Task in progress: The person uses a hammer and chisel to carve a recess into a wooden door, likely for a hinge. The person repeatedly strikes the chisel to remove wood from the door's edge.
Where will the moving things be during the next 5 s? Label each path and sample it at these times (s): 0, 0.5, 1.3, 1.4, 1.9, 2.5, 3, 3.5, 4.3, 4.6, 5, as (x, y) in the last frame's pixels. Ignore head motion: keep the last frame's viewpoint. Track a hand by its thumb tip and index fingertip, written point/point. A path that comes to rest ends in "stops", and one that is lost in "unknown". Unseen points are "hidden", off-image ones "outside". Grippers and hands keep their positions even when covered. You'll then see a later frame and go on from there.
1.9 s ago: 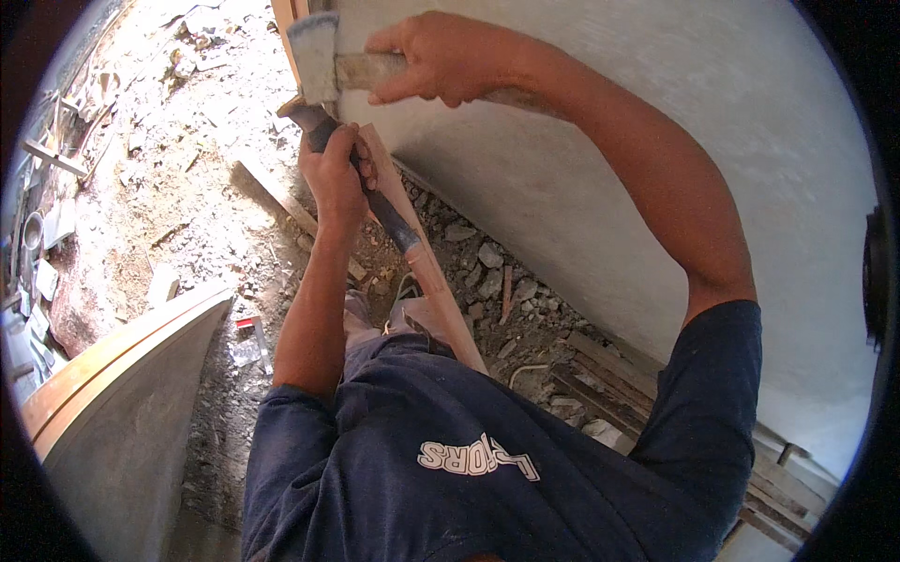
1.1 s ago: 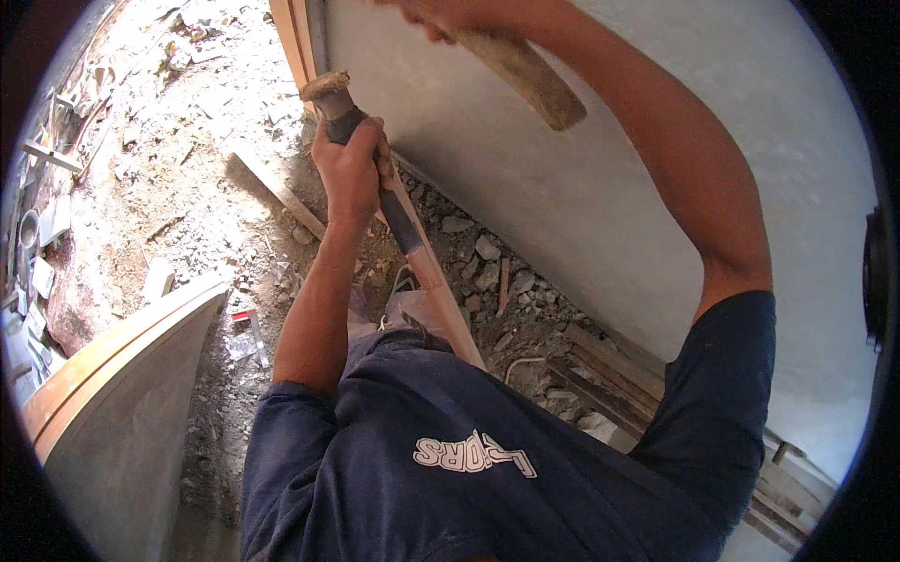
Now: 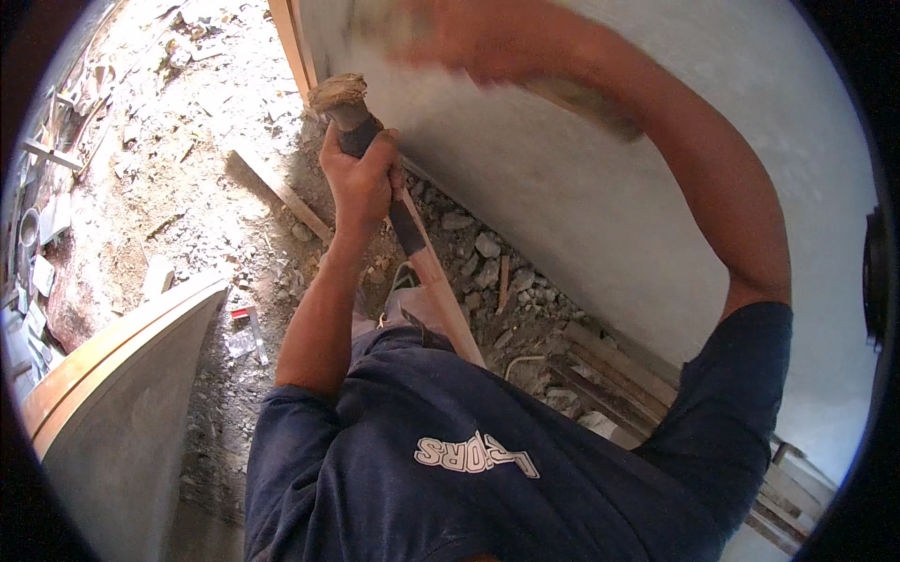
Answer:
chisel with frayed wooden handle: (375, 170) (374, 173) (369, 168) (374, 169) (377, 171) (378, 170) (378, 174) (376, 174) (384, 177) (362, 178) (344, 147)
hatchet-style hammer with wooden handle: (450, 42) (488, 36) (439, 29) (443, 28) (524, 60) (478, 46) (476, 49) (475, 46) (459, 54) (506, 72) (505, 266)
left hand: (384, 130)/(371, 132) (387, 139)/(374, 141) (377, 129)/(368, 129) (390, 132)/(376, 131) (393, 134)/(379, 133) (387, 129)/(376, 133) (382, 133)/(377, 136) (383, 136)/(378, 139) (399, 134)/(392, 139) (351, 123)/(353, 127) (359, 163)/(344, 130)
right hand: (381, 41)/(392, 24) (389, 43)/(405, 24) (399, 36)/(433, 28) (392, 20)/(428, 12) (411, 46)/(415, 22) (387, 43)/(408, 39) (384, 62)/(400, 53) (388, 39)/(405, 36) (423, 71)/(441, 52) (471, 88)/(486, 76) (484, 287)/(496, 251)

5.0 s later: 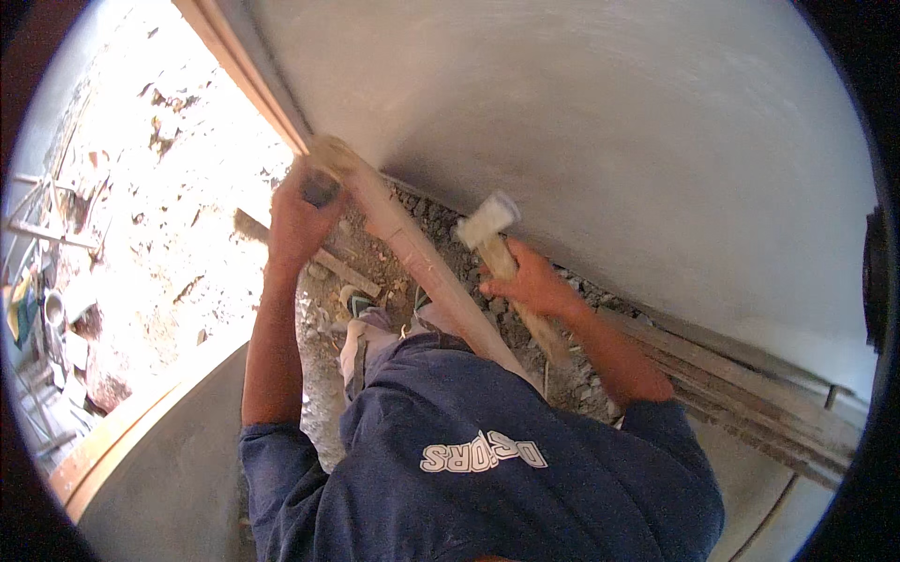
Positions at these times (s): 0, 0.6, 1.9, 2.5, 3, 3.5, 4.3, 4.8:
chisel with frayed wooden handle: (322, 180) (412, 132) (453, 99) (511, 257) (510, 262) (487, 249) (463, 246) (456, 245)
hatchet-style hammer with wooden handle: (502, 261) (566, 332) (583, 303) (557, 355) (521, 360) (439, 340) (393, 322) (375, 363)
wooden door: (450, 298) (501, 290) (526, 284) stops
left hand: (338, 191)/(319, 165) (429, 162)/(417, 121) (468, 121)/(452, 91) (507, 305)/(536, 307) (498, 306)/(523, 311) (457, 303)/(487, 299) (437, 286)/(453, 282) (434, 279)/(454, 277)
right hand: (485, 285)/(492, 249) (544, 341)/(567, 337) (566, 297)/(592, 296) (528, 346)/(554, 331) (486, 345)/(518, 339) (421, 331)/(454, 318) (378, 319)/(407, 312) (372, 342)/(392, 336)

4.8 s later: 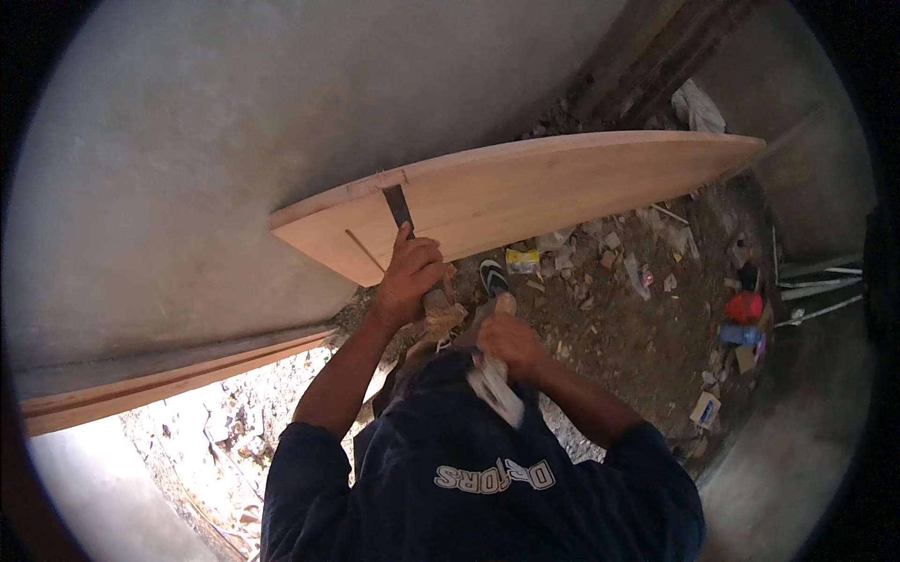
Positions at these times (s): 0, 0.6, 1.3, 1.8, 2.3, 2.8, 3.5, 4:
hatchet-style hammer with wooden handle: (495, 365) (487, 357) (486, 357) (480, 368) (474, 366) (474, 388) (471, 377) (476, 386)
left hand: (441, 285)/(443, 269) (434, 281)/(437, 268) (438, 277)/(435, 266) (438, 279)/(434, 261) (438, 279)/(432, 260) stops
right hand: (477, 360)/(477, 341) (466, 352)/(472, 338) (466, 357)/(472, 341) (451, 359)/(462, 339) (451, 363)/(457, 349) (444, 379)/(451, 357) (443, 363)/(456, 350) (440, 365)/(452, 350)

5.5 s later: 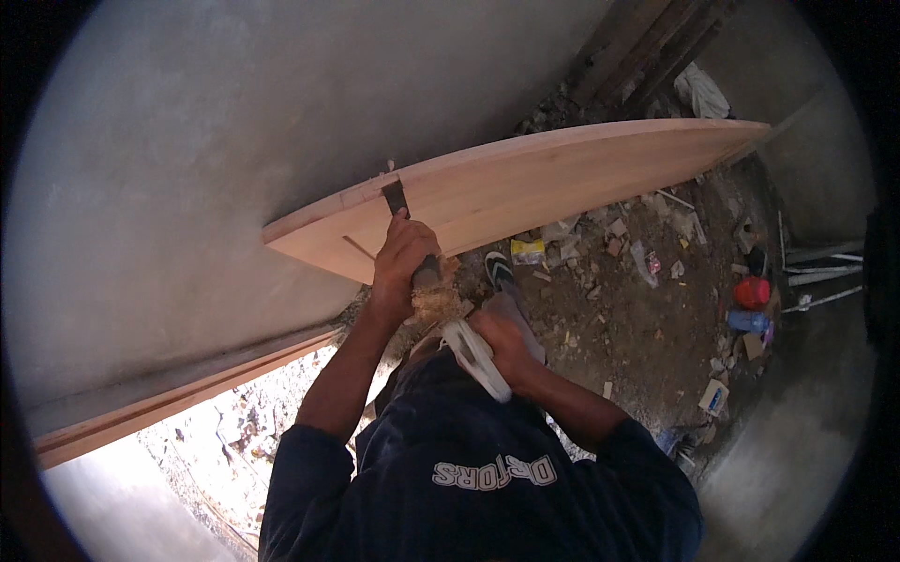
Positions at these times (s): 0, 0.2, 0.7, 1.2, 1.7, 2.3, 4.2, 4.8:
chisel with frayed wooden handle: (413, 247) (411, 248) (412, 249) (414, 244) (412, 246) (405, 256) (401, 269) (397, 269)
hatchet-style hammer with wooden handle: (480, 354) (478, 366) (482, 375) (466, 343) (465, 346) (488, 379) (482, 377) (479, 376)
left hand: (449, 278)/(436, 253) (446, 276)/(436, 253) (447, 277)/(437, 258) (444, 272)/(436, 255) (441, 270)/(434, 253) (435, 282)/(427, 262) (431, 295)/(427, 278) (426, 298)/(423, 278)
right hand: (455, 358)/(463, 338) (451, 366)/(464, 348) (456, 367)/(465, 352) (453, 356)/(461, 342) (455, 350)/(461, 335) (457, 371)/(461, 353) (448, 381)/(455, 360) (448, 379)/(456, 360)

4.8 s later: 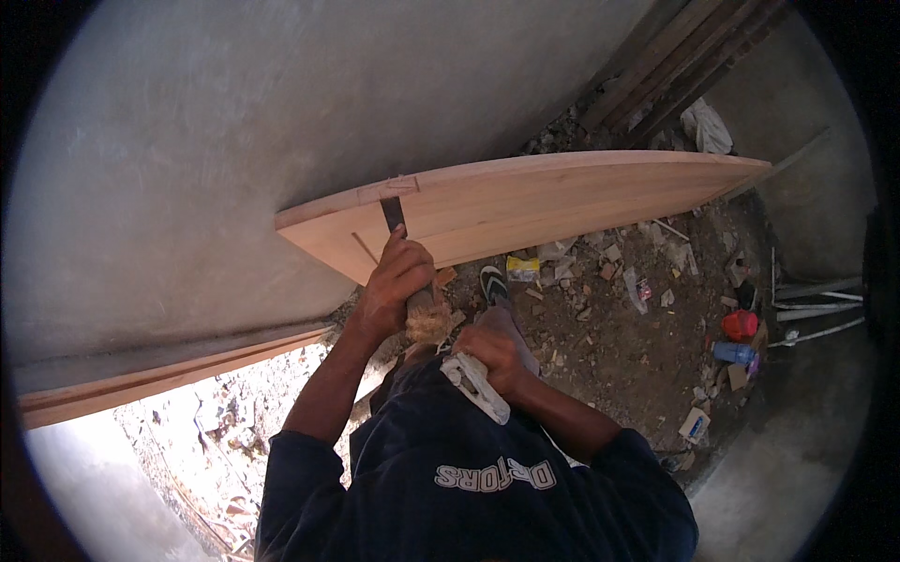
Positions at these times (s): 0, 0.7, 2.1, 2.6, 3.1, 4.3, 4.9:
chisel with frayed wooden handle: (408, 264) (401, 259) (405, 255) (400, 246) (402, 248) (344, 274) (330, 351)
hatchet-style hammer with wooden handle: (477, 375) (474, 371) (476, 390) (477, 391) (444, 342) (524, 287) (402, 322)
left hand: (432, 296)/(432, 276) (429, 290)/(422, 267) (436, 285)/(427, 264) (431, 276)/(419, 248) (430, 276)/(420, 254) (403, 266)/(374, 249) (367, 340)/(343, 330)
right hand: (446, 376)/(456, 357) (443, 376)/(450, 354) (434, 377)/(445, 359) (437, 390)/(450, 370) (434, 344)/(442, 332) (491, 298)/(497, 279) (405, 256)/(390, 234)

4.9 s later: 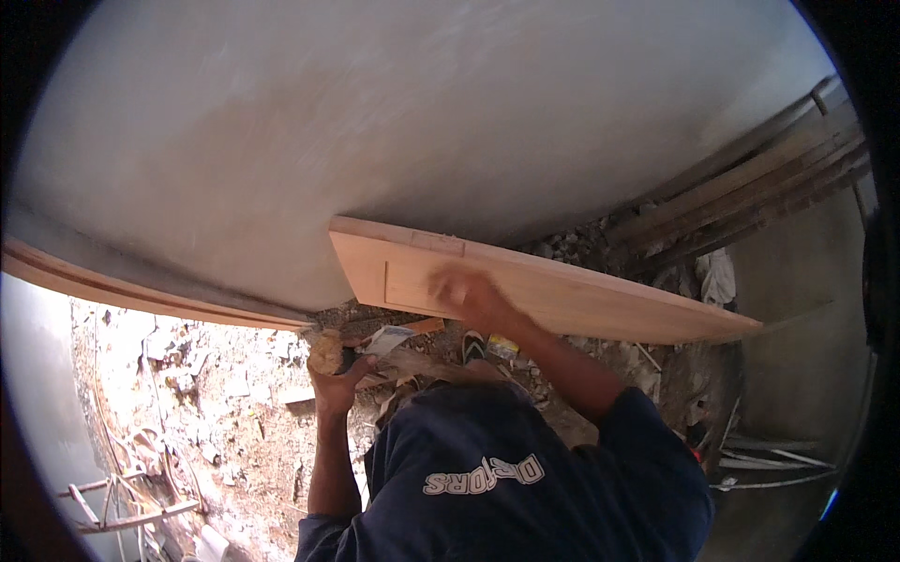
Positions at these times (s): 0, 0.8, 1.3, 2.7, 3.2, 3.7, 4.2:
chisel with frayed wooden handle: (335, 355) (337, 356) (340, 357) (510, 258) (513, 257) (508, 253) (505, 251)
hatchet-style hammer with wooden handle: (408, 357) (400, 351) (405, 349) (597, 309) (593, 302) (593, 309) (614, 308)
left hand: (371, 360)/(354, 343) (367, 355)/(352, 343) (370, 353)/(355, 340) (547, 284)/(559, 252) (552, 281)/(558, 255) (549, 275)/(553, 247) (544, 271)/(548, 246)
right hand: (433, 304)/(427, 281) (447, 233)/(452, 217) (458, 232)/(460, 227) (572, 316)/(577, 314) (585, 313)/(574, 314) (588, 312)/(576, 320) (599, 306)/(582, 314)

